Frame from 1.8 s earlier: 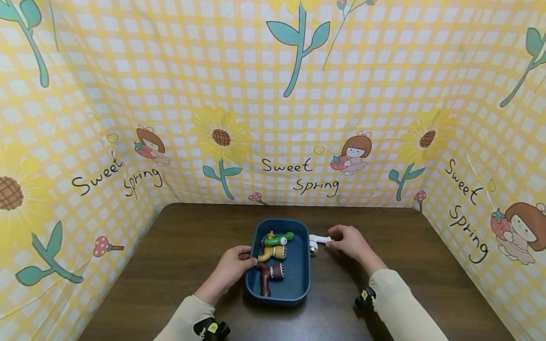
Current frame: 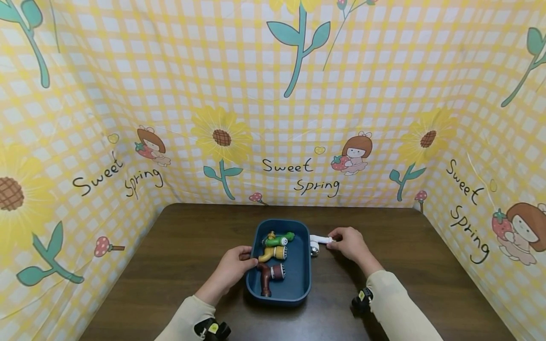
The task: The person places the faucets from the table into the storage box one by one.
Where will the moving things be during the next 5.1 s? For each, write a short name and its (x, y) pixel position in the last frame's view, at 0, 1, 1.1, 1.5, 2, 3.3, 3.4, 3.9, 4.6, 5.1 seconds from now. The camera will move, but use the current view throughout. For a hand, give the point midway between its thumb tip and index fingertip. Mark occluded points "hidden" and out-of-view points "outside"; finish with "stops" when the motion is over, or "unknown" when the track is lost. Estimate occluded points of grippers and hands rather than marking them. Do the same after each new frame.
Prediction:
white plastic faucet: (317, 242) (319, 238) (320, 237) (321, 235) (323, 234) (317, 233) (317, 233) (312, 236) (306, 240) (300, 243)
right hand: (318, 240) (323, 237) (324, 237) (325, 236) (327, 234) (323, 234) (322, 235) (318, 236) (312, 240) (306, 241)

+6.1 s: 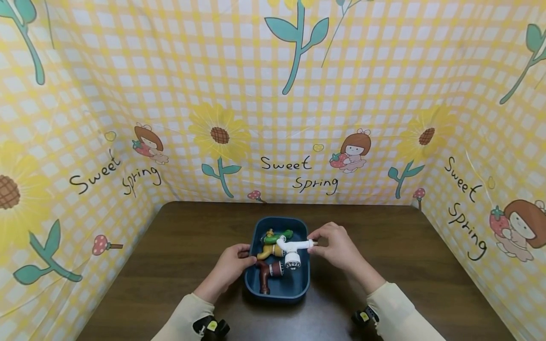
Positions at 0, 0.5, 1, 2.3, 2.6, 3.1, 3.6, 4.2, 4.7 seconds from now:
white plastic faucet: (292, 248) (289, 251) (286, 252) (283, 257) (282, 259) (281, 262) (280, 263) stops
right hand: (298, 243) (294, 245) (291, 246) (288, 248) (286, 250) (285, 252) (285, 253) stops

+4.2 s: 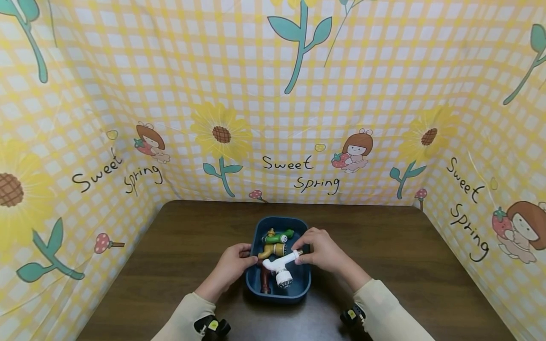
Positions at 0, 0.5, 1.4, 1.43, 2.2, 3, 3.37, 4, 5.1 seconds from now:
white plastic faucet: (280, 265) (280, 267) (280, 269) (280, 269) (280, 271) (280, 273) (280, 274) stops

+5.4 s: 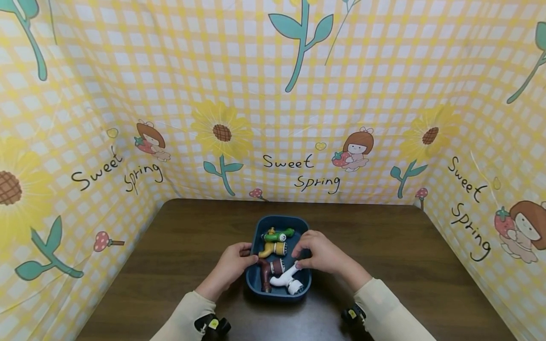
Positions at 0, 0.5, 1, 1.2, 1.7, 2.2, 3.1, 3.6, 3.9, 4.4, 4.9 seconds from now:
right hand: (285, 260) (285, 259) (287, 257) (287, 257) (289, 254) (290, 254) (294, 253) (296, 252) (297, 252) (300, 253) (302, 253)

